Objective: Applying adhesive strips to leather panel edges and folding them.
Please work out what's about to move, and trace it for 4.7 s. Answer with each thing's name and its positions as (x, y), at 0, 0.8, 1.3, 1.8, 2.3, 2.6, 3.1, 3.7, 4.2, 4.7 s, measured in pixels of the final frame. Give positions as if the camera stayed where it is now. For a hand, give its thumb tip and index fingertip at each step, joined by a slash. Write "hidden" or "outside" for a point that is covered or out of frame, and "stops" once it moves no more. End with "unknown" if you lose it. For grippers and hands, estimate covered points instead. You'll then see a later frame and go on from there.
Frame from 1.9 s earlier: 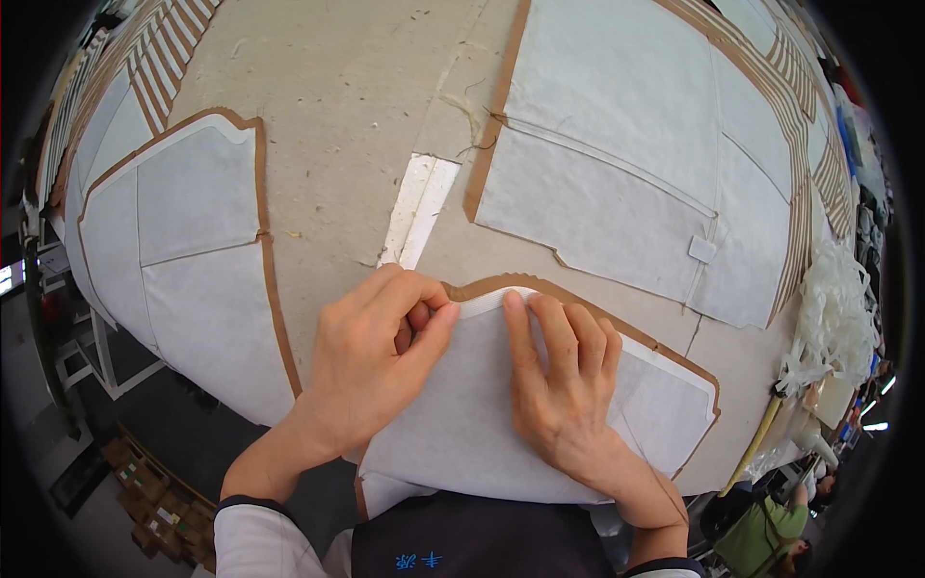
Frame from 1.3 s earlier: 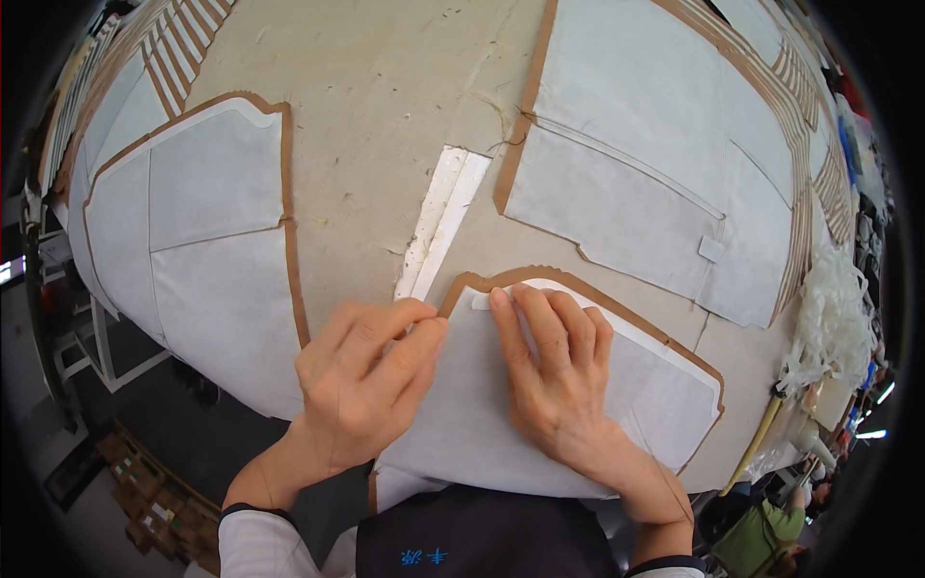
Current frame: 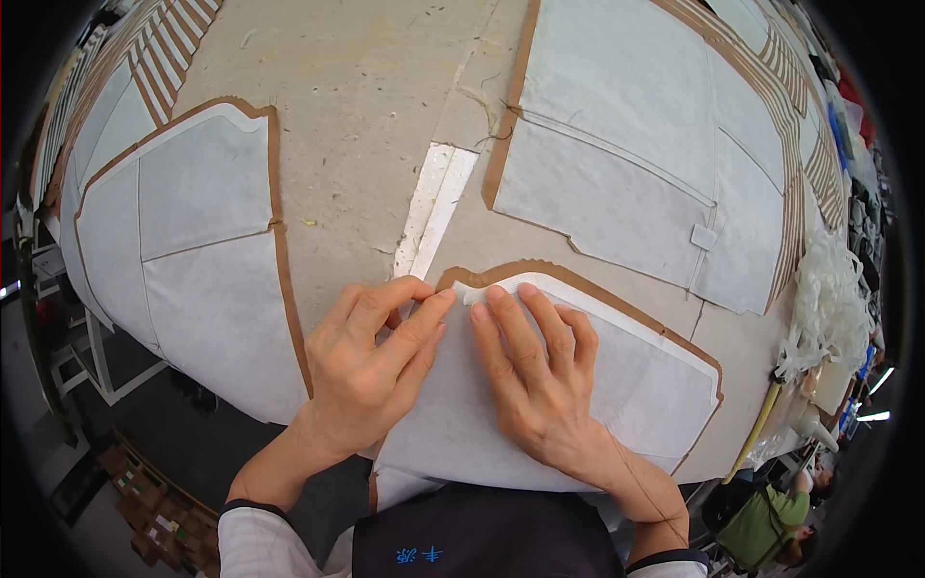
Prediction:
white-backed brown leather panel: (509, 402) (509, 402) (509, 402) (567, 387) (528, 426) (204, 404) (202, 228) (155, 276) stops
white-backed brown leather panel: (662, 149) (662, 149) (662, 149) (662, 149) (662, 149) (662, 149) (662, 149) (662, 149) (679, 128) hidden
white adhesive strip: (607, 311) (607, 311) (607, 311) (631, 304) (606, 345) (102, 272) (174, 127) (130, 158) stops
left hand: (429, 326)/(450, 292) (428, 322)/(453, 293) (397, 373)/(403, 328) (427, 339)/(416, 316) (346, 435)/(342, 412) (75, 362)/(82, 351) (80, 229)/(82, 225) (474, 68)/(466, 79) (491, 31)/(467, 55) (640, 115)/(608, 130)
right hand: (496, 357)/(482, 313) (487, 352)/(482, 298) (637, 385)/(680, 347) (681, 428)/(682, 426) (688, 450)/(700, 444) (516, 374)/(507, 358) (299, 200)/(302, 176) (588, 206)/(604, 203) (574, 189)/(581, 181) unknown

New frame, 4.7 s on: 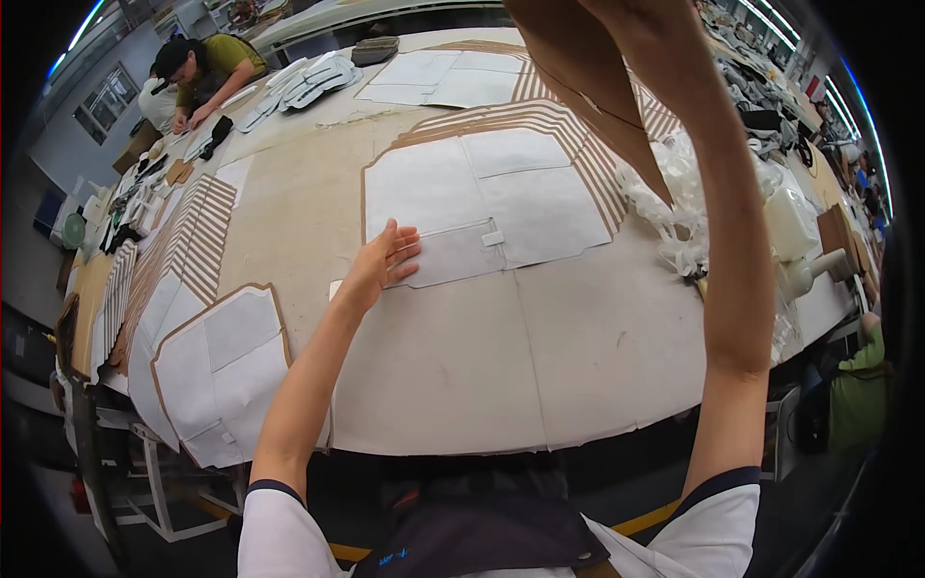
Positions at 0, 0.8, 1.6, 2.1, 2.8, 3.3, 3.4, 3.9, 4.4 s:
white-backed brown leather panel: (593, 72) (477, 362) (489, 365) stops
white adhesive strip: hidden hidden (684, 247) (603, 193) (511, 223) (536, 211) (476, 202) (554, 212) (482, 275)
translucent backing paper strip: hidden hidden (701, 230) (687, 161) (662, 183) (652, 165) (606, 149) hidden hidden
left hand: (395, 220)/(413, 234) (359, 314)/(359, 299) (704, 225)/(698, 239) (654, 152)/(651, 163) (574, 174)/(568, 184) (578, 137)/(574, 135) (517, 116)/(518, 120) (515, 222)/(530, 223) (506, 448)/(525, 422)
right hand: outside (436, 480)/(434, 468) (669, 269)/(673, 275) (720, 183)/(720, 179) (759, 188)/(753, 186) (731, 189)/(729, 178) (742, 200)/(741, 187) (591, 235)/(563, 232) (523, 311)/(511, 320)

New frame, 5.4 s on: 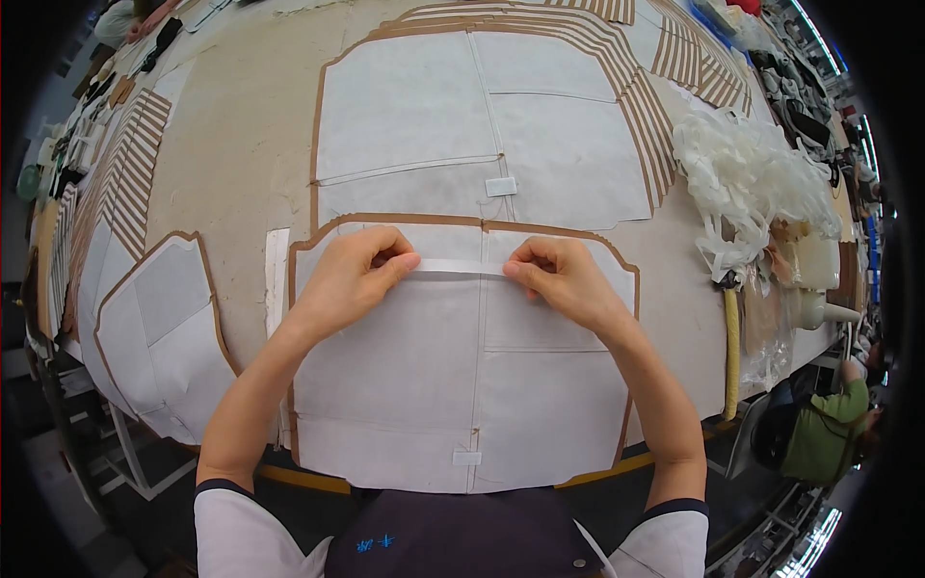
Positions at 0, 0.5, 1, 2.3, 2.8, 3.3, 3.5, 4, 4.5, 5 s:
white adhesive strip: (462, 266) (457, 236) (459, 238) (460, 238) (459, 237) (476, 239) (475, 240) (480, 246) (495, 242) (498, 239)
left hand: (415, 265)/(403, 271) (410, 226)/(395, 237) (410, 231)/(399, 239) (410, 231)/(398, 239) (410, 228)/(396, 236) (458, 299)/(477, 262) (451, 305)/(471, 263) (449, 303)/(469, 261) (457, 295)/(482, 247) (548, 290)/(567, 259)
right hand: (511, 269)/(516, 278) (500, 236)/(515, 242) (500, 237)/(516, 243) (503, 236)/(521, 243) (503, 237)/(520, 242) (508, 245)/(523, 246) (567, 263)/(576, 264) (591, 253)/(596, 260) (586, 248)/(598, 259) (581, 245)/(593, 254)

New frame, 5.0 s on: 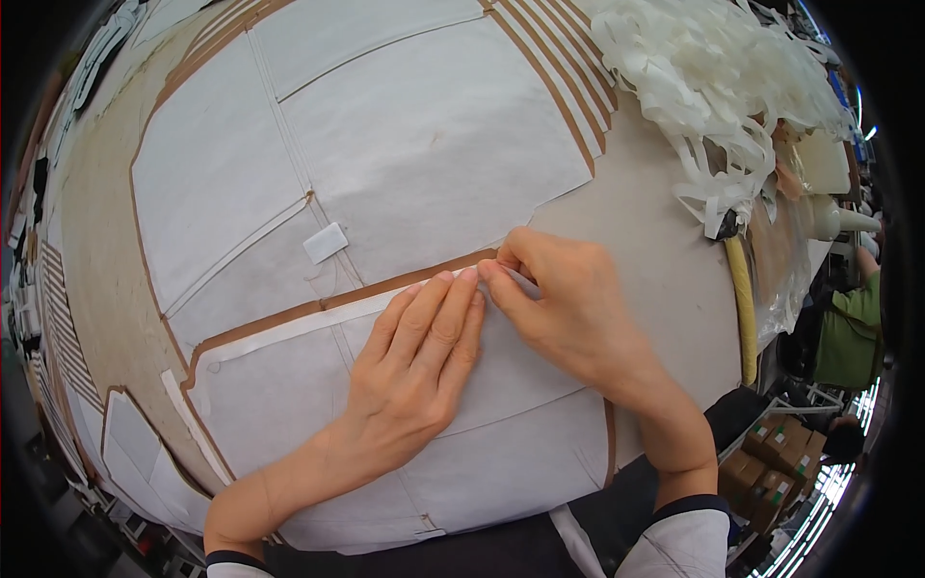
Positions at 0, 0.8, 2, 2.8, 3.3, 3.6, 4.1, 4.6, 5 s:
white adhesive strip: (361, 308) (361, 307) (361, 294) (365, 297) (366, 287) stops
left hand: (458, 342)/(468, 296) (478, 346)/(485, 279) (500, 336)/(519, 276) (494, 341)/(540, 291) (497, 331)/(533, 296) (501, 333)/(538, 301) (503, 339)/(544, 298) (499, 334)/(532, 286) (506, 334)/(543, 287)
right hand: (487, 264)/(510, 270) (559, 285)/(563, 277) (557, 282)/(559, 277) (585, 290)/(577, 280) (581, 292)/(576, 280) (562, 283)/(573, 280) (570, 279)/(577, 265) (568, 285)/(571, 271) (597, 288)/(595, 277)

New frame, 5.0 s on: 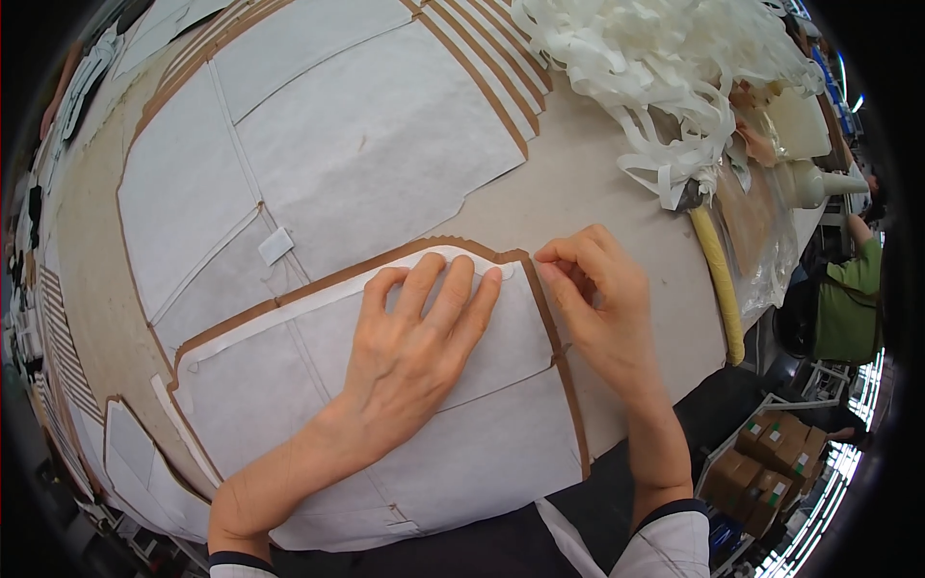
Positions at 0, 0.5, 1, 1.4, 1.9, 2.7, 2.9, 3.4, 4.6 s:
white adhesive strip: (330, 295) (330, 295) (330, 295) (301, 281) (287, 295) (321, 308) (323, 309) (320, 309) (324, 301)
left hand: (454, 323)/(485, 272) (457, 325)/(490, 274) (269, 416)/(246, 388) (205, 365)/(188, 352) (173, 372)/(178, 368) (191, 367)/(195, 371) stops
right hand: (545, 270)/(541, 259) (537, 285)/(517, 259) (481, 316)/(465, 285) (306, 359)/(261, 347) (295, 398)/(260, 375) (336, 356)/(293, 329) (329, 355)/(291, 325) (303, 377)/(289, 326) (251, 382)/(206, 352)

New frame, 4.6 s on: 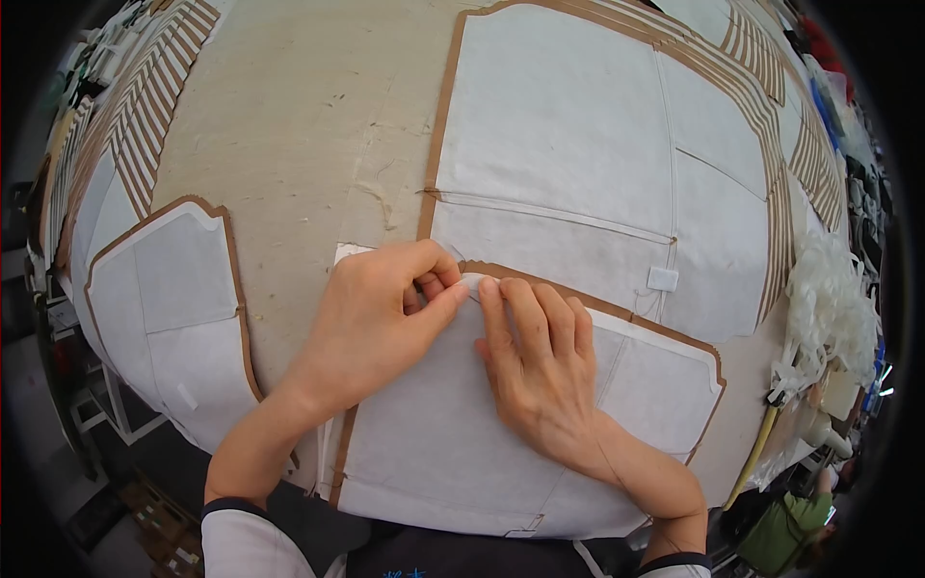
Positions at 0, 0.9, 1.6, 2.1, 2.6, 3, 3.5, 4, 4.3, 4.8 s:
white adhesive strip: (590, 316) (601, 313) (586, 301) (598, 289) stops
left hand: (457, 291)/(447, 286) (407, 308)/(399, 311) (409, 299)/(393, 308) (382, 345)/(398, 313) (380, 340)/(394, 311) (382, 336)/(396, 307) (384, 327)/(400, 296) (441, 235)/(461, 215) (455, 227)/(465, 220) (224, 243)/(242, 237)
right hand: (491, 343)/(491, 287) (502, 335)/(477, 283) (477, 345)/(451, 293) (456, 355)/(429, 301) (450, 359)/(423, 310) (448, 355)/(423, 307) (450, 353)/(429, 297) (519, 260)/(521, 246) (506, 254)/(510, 244) (501, 263)/(504, 243)

